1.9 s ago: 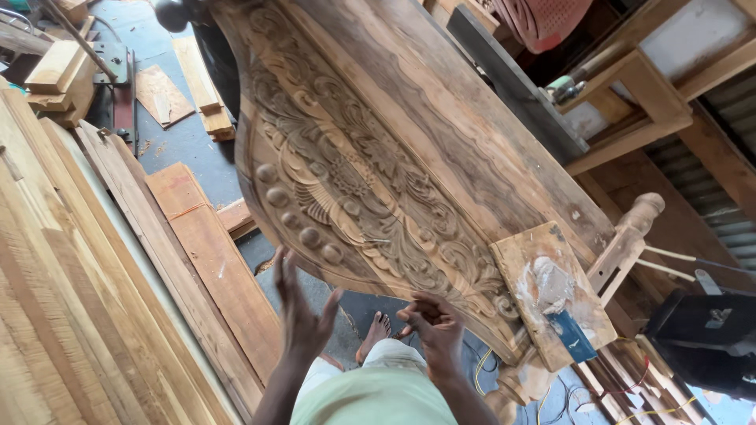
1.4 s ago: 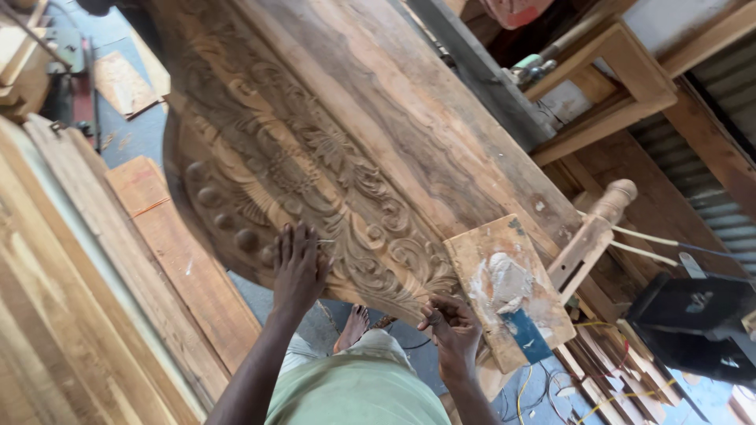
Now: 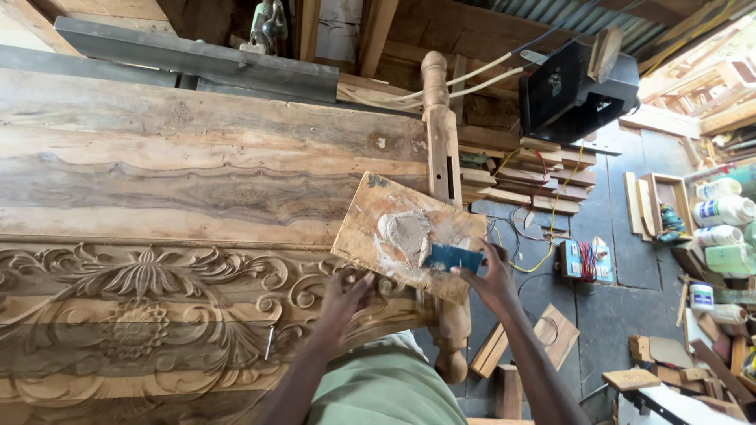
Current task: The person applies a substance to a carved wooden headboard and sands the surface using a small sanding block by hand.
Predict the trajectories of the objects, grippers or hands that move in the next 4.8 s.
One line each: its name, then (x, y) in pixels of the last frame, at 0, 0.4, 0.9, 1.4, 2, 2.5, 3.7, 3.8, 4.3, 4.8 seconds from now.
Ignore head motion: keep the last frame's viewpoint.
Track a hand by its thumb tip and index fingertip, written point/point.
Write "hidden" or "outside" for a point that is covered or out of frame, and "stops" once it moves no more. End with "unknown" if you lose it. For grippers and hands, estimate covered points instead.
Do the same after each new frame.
small wooden mixing board with putty: (408, 236) (416, 231) (350, 248) (341, 258) (339, 252) (332, 251) (336, 251) (341, 258) (341, 262) (336, 257)
blue putty scraper: (454, 257) (459, 255) (411, 238) (363, 262) (333, 266) (344, 279) (365, 260) (379, 269) (335, 229) (353, 246)
left hand: (362, 281)/(351, 276) (374, 252)/(361, 252) (306, 261)/(292, 261) (290, 261)/(271, 266) (281, 262)/(266, 264) (274, 263)/(256, 270) (282, 262)/(265, 268) stops
right hand: (452, 272)/(481, 239) (460, 271)/(471, 248) (447, 264)/(411, 241) (385, 287)/(347, 269) (360, 287)/(326, 277) (366, 295)/(350, 299) (388, 287)/(351, 276) (403, 288)/(369, 280) (354, 231)/(346, 236) (386, 260)/(377, 268)

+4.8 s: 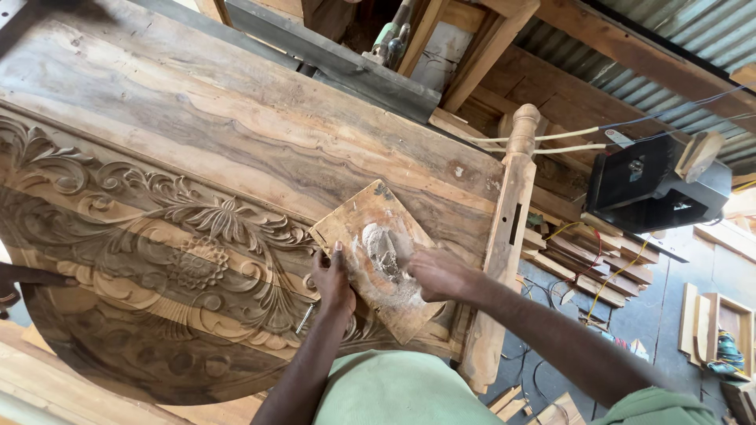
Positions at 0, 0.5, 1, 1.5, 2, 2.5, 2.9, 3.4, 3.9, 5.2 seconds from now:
blue putty scraper: (405, 254) (416, 263) (405, 268) (417, 271) (408, 274) (410, 258) (397, 260) (393, 248) (412, 245) (451, 259)
right hand: (437, 274)/(426, 280) (441, 296)/(409, 274) (425, 292)/(402, 282) (435, 305)/(409, 279) (426, 297)/(408, 287) (431, 268)/(416, 267) (414, 271)/(406, 278) (421, 265)/(417, 272) (424, 262)/(414, 243) (457, 262)/(449, 238)

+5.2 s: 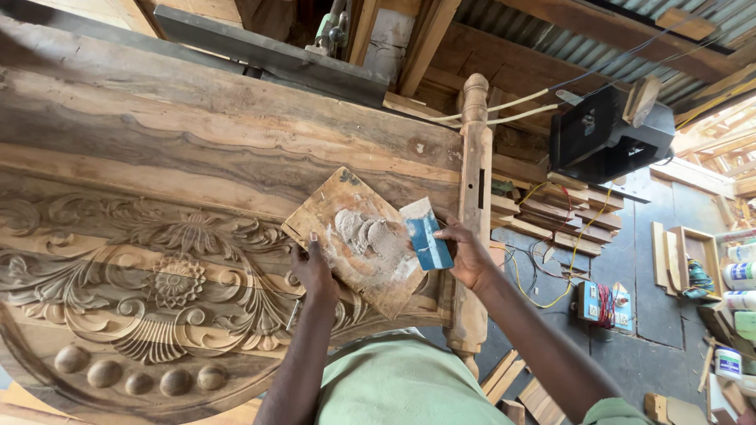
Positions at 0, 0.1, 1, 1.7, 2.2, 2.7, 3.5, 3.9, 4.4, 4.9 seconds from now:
blue putty scraper: (426, 235) (425, 238) (416, 243) (411, 249) (418, 242) (434, 237) (423, 242) (407, 230) (341, 221) (367, 249)
left hand: (315, 237)/(294, 246) (313, 236)/(293, 245) (397, 257)/(388, 249) (398, 266)/(390, 262) (304, 273)/(318, 277) (333, 273)/(342, 294) (305, 373)/(307, 356) (389, 307)/(361, 272) (396, 324)/(358, 268) (397, 324)/(358, 269)
right hand: (433, 236)/(422, 214) (433, 237)/(421, 212) (432, 242)/(420, 219) (423, 248)/(411, 230) (424, 246)/(417, 221) (435, 238)/(429, 218) (437, 259)/(421, 236) (415, 238)/(399, 223) (359, 219)/(354, 222) (395, 254)/(381, 260)

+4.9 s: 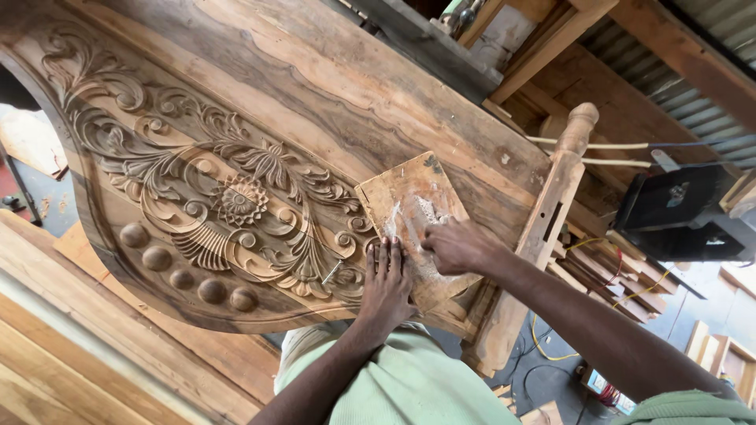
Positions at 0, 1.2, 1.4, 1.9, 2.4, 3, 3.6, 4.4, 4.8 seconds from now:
blue putty scraper: (418, 234) (465, 224) (462, 219) (430, 204) (444, 250) (448, 256) (439, 254) (269, 195) (242, 149)
left hand: (418, 314)/(401, 248) (422, 312)/(404, 248) (422, 311)/(403, 248) (425, 313)/(405, 252) (422, 310)/(404, 248) (427, 314)/(407, 249) (386, 275)/(375, 272) (253, 197)/(265, 183) (220, 148)/(235, 146)
right hand: (444, 248)/(426, 249) (460, 223)/(446, 212) (460, 210)/(449, 192) (446, 220)/(432, 191) (473, 285)/(442, 251) (464, 284)/(448, 264) (451, 269)/(445, 239) (318, 215)/(321, 187) (255, 165)/(264, 141)

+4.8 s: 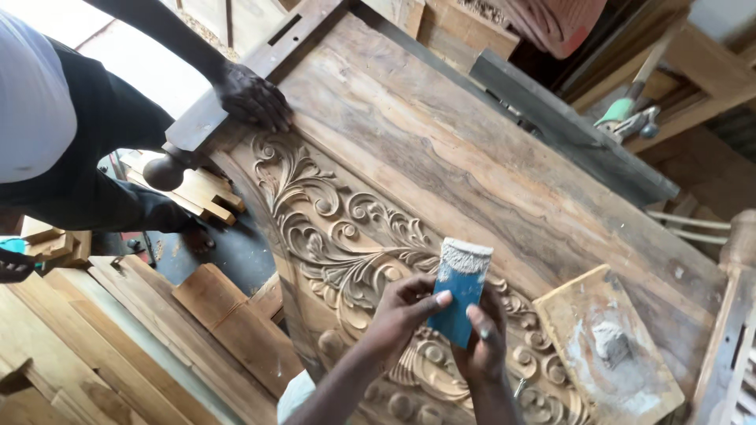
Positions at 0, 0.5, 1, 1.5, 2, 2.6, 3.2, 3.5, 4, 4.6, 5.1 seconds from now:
blue putty scraper: (458, 290) (495, 269) (460, 211) (400, 154) (349, 94) (330, 60) (322, 46) (323, 65) (322, 50) (300, 41) (316, 66)
left hand: (448, 297)/(454, 289) (329, 219)/(326, 219) (220, 170)/(211, 167) (172, 108)/(167, 120) (204, 115)/(206, 131) (196, 105)/(204, 115) (193, 110)/(199, 118) (193, 106)/(199, 110) (213, 43)/(218, 72) stops
right hand: (474, 309)/(468, 275) (489, 272)/(501, 248) (450, 218)/(465, 204) (395, 168)/(413, 142) (355, 115)/(343, 91) (329, 89)/(322, 66) (326, 59)/(324, 51) (332, 76)/(324, 75) (323, 53)/(324, 48) (308, 49)/(305, 52) (320, 83)/(315, 77)

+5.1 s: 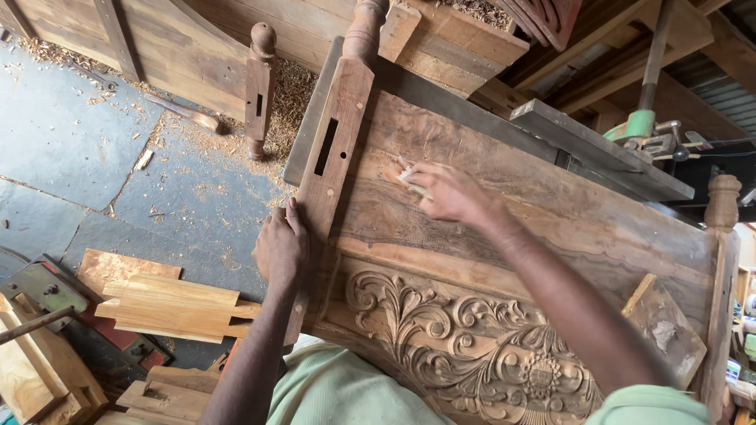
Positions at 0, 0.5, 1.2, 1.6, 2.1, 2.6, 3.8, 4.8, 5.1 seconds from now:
blue putty scraper: (413, 182) (422, 166) (412, 167) (398, 212) (413, 168) (415, 167) (408, 144) (512, 342) (583, 404)
left hand: (292, 203)/(287, 217) (289, 204)/(284, 215) (289, 197)/(285, 209) (290, 197)/(287, 212) (291, 197)/(285, 211) (292, 200)/(287, 213) (293, 197)/(288, 212) (281, 189)/(270, 195) (379, 244)/(379, 231)
right hand: (433, 208)/(412, 191) (422, 180)/(413, 167) (421, 184)/(407, 169) (418, 224)/(399, 211) (429, 201)/(404, 177) (446, 178)/(424, 172) (435, 151)/(408, 141) (525, 354)/(522, 319) (598, 418)/(596, 394)

